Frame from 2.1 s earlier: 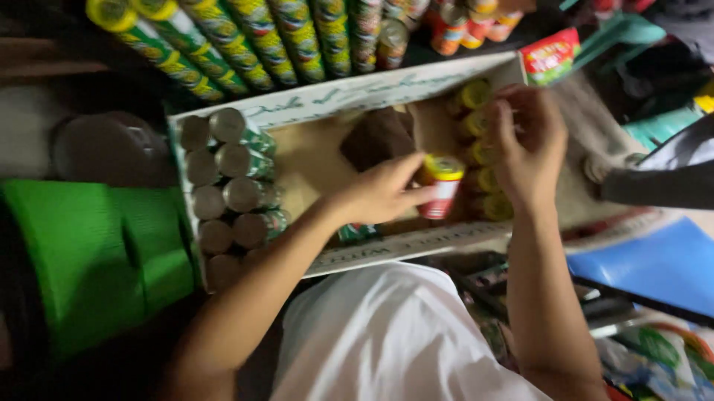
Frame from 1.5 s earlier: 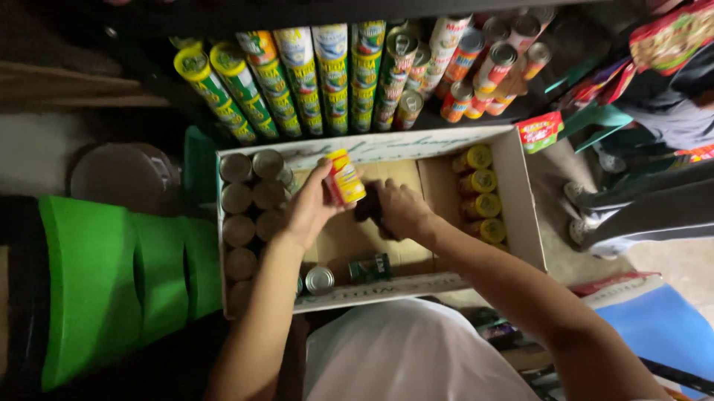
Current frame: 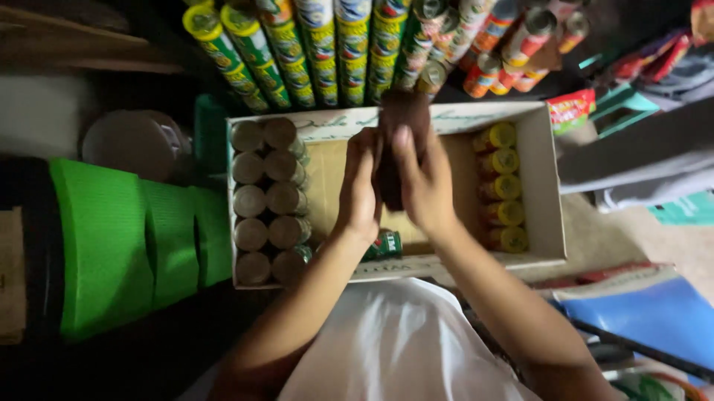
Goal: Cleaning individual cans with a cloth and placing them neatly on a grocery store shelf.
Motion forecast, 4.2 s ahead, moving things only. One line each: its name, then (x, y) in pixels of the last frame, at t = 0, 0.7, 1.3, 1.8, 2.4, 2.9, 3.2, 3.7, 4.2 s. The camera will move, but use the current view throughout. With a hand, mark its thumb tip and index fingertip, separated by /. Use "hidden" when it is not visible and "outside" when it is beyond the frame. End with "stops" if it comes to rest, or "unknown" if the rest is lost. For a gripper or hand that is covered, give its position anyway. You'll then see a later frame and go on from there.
red and yellow sardine can: hidden (382, 131) (406, 131) (401, 135) (397, 134) (388, 131) (383, 132) (381, 137) (394, 143)
brown cloth: (399, 139) (410, 168) (450, 137) (438, 140) (410, 170) (407, 184) (410, 184) (424, 174) (440, 184)
left hand: (370, 144)/(375, 132) (372, 125)/(373, 113) (392, 147)/(405, 127) (390, 138)/(399, 118) (374, 120)/(394, 108) (362, 130)/(391, 133) (370, 142)/(382, 131) (371, 142)/(376, 135) (410, 159)/(395, 116)
right hand: (394, 136)/(402, 103) (397, 177)/(408, 139) (450, 155)/(449, 118) (437, 148)/(421, 127) (403, 183)/(400, 158) (403, 184)/(405, 174) (411, 181)/(411, 161) (421, 168)/(416, 155) (435, 198)/(444, 163)

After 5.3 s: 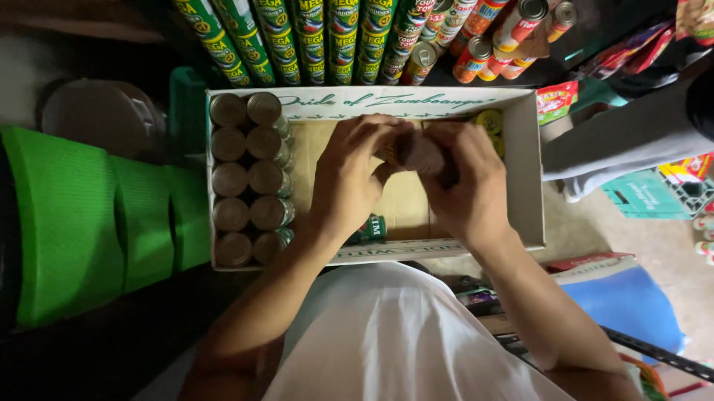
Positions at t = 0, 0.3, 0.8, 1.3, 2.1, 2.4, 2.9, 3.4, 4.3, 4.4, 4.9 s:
red and yellow sardine can: (390, 145) (393, 139) (372, 132) (405, 133) (475, 91) outside outside outside hidden hidden hidden
brown cloth: (424, 155) (423, 182) (420, 167) stops
left hand: (403, 162)/(408, 131) (397, 158)/(397, 118) (389, 148)/(358, 93) (385, 135)/(389, 112) (454, 99)/(459, 57) outside outside outside (469, 10)/outside (484, 21)/outside (508, 213)/(514, 220)
right hand: (414, 149)/(422, 137) (413, 181)/(422, 154) (398, 176)/(415, 144) (415, 179)/(427, 143) (487, 128)/(491, 58) outside outside outside (587, 66)/(608, 26) (601, 115)/(612, 91) (563, 200)/(560, 191)

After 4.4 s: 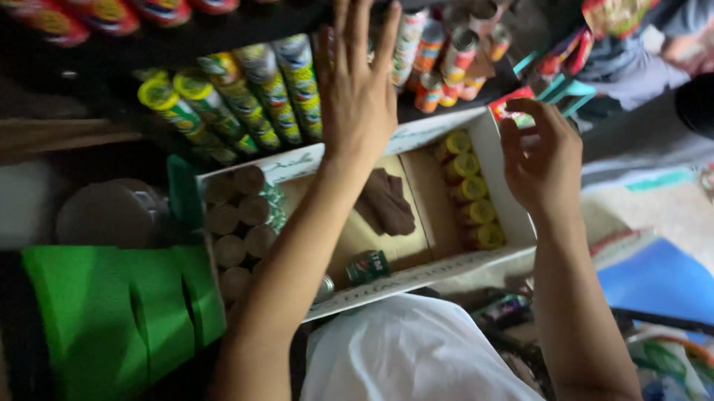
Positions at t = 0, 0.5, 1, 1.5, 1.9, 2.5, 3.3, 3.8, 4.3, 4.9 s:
red and yellow sardine can: (483, 237) (483, 237) (470, 228) (402, 219) (323, 196) hidden hidden (329, 169) stops
brown cloth: (385, 203) (385, 203) (385, 203) (385, 203) (371, 204) (324, 184) (326, 174) (336, 184) (338, 187) (335, 197)
left hand: (385, 75)/(397, 6) (476, 223)/(483, 228) (474, 228)/(479, 231) (413, 237)/(403, 189) (305, 175)/(322, 168) (322, 174)/(335, 167) (309, 170)/(312, 156) (308, 172)/(310, 155) (315, 175)/(314, 156) (315, 174)/(314, 153)
right hand: (506, 128)/(506, 107) (513, 202)/(508, 195) (490, 196)/(485, 190) (428, 195)/(421, 182) (365, 207)/(354, 177) (336, 194)/(332, 165) (321, 172)/(330, 134) (332, 196)/(345, 153) (329, 198)/(339, 158) (330, 210)/(329, 185)

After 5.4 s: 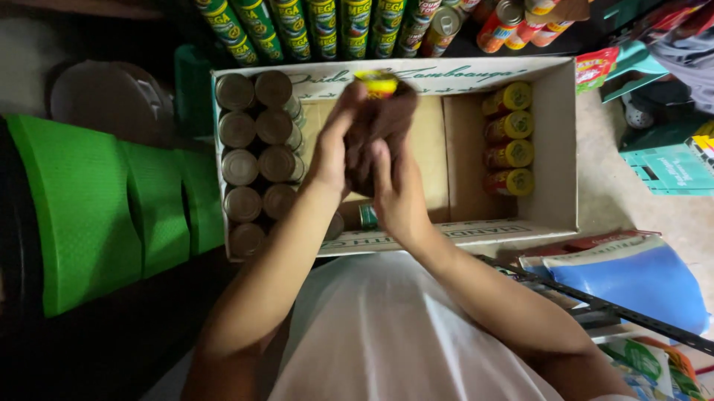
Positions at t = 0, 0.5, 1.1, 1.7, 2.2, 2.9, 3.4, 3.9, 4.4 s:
red and yellow sardine can: (376, 96) (365, 91) (366, 95) (400, 115) (400, 118) (387, 108) (377, 102) (392, 116) (426, 116)
brown cloth: (377, 134) (397, 129) (413, 120) (402, 147) (402, 153) (420, 139) (409, 166) stops
left hand: (350, 94)/(361, 80) (355, 90)/(367, 85) (358, 93)/(370, 89) (419, 139)/(411, 96) (407, 134)/(409, 99) (398, 118)/(391, 77) (388, 116)/(357, 76) (365, 111)/(386, 94) (429, 122)/(416, 84)
right hand: (372, 144)/(379, 111) (388, 140)/(398, 112) (408, 129)/(417, 119) (404, 151)/(413, 141) (403, 149)/(404, 126) (424, 132)/(426, 112) (417, 171)/(413, 142) (407, 153)/(417, 120) (408, 150)/(443, 96)

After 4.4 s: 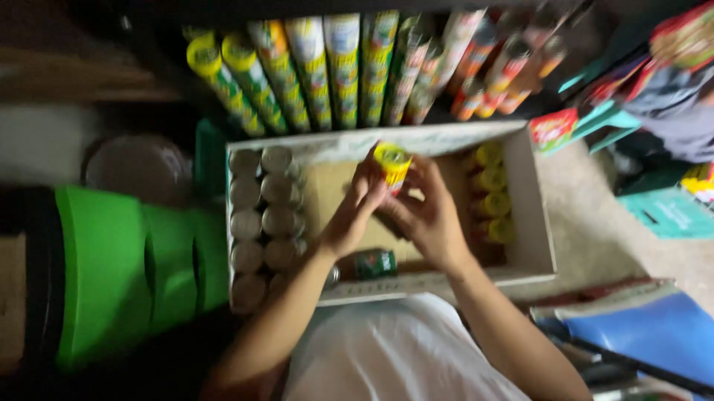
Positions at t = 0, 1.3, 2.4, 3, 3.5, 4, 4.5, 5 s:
red and yellow sardine can: (389, 169) outside hidden hidden hidden hidden hidden hidden
red and yellow sardine can: (494, 231) hidden (502, 231) (393, 209) (349, 211) (389, 196) (372, 177) (355, 157)
brown cloth: (393, 217) (393, 217) (393, 217) (393, 217) (393, 192) (413, 178) (401, 176) (367, 190)
left hand: (388, 175)/(381, 143) (394, 112)/(397, 25) (504, 240)/(513, 243) (408, 220)/(379, 179) (335, 194)/(346, 191) (376, 183)/(388, 179) (373, 166)/(379, 151) (338, 148)/(359, 146)
right hand: (376, 199)/(403, 153) outside (594, 214)/(599, 207) (435, 204)/(431, 178) (384, 188)/(389, 168) (407, 174)/(418, 157) (392, 173)/(419, 157) (357, 186)/(379, 176)

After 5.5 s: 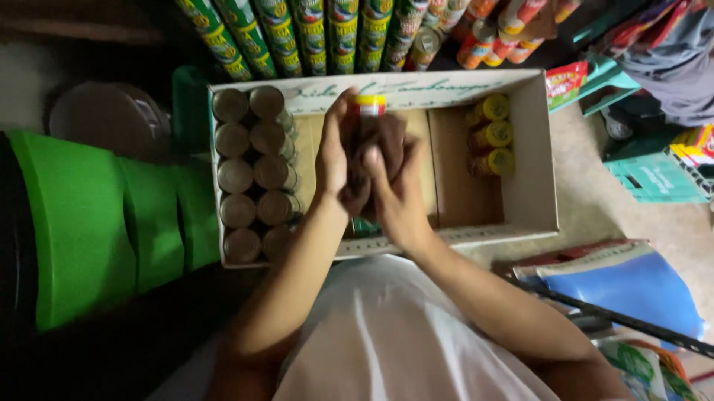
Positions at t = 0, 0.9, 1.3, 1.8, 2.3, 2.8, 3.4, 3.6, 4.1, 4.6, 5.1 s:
red and yellow sardine can: (367, 118) (367, 115) (359, 109) (335, 113) (352, 119) (355, 117) (357, 118) (343, 111) (372, 129) (362, 130) (374, 134)
brown cloth: (374, 158) (374, 159) (375, 160) (369, 172) (398, 149) (380, 161) (400, 161) (399, 178) (375, 163) (389, 142) (387, 161)
left hand: (347, 98)/(365, 84) (343, 111)/(352, 90) (331, 101)/(369, 93) (299, 94)/(349, 89) (345, 106)/(366, 98) (348, 113)/(363, 103) (355, 114)/(363, 100) (373, 121)/(348, 88) (384, 151)/(386, 109) (367, 148)/(378, 106) (380, 147)/(384, 111)
right hand: (366, 137)/(402, 123) (369, 153)/(393, 122) (369, 155)/(396, 128) (363, 160)/(378, 138) (396, 154)/(401, 135) (388, 172)/(389, 154) (390, 161)/(396, 156) (391, 179)/(396, 172) (389, 189)/(377, 147) (399, 170)/(393, 144) (394, 178)/(402, 174)

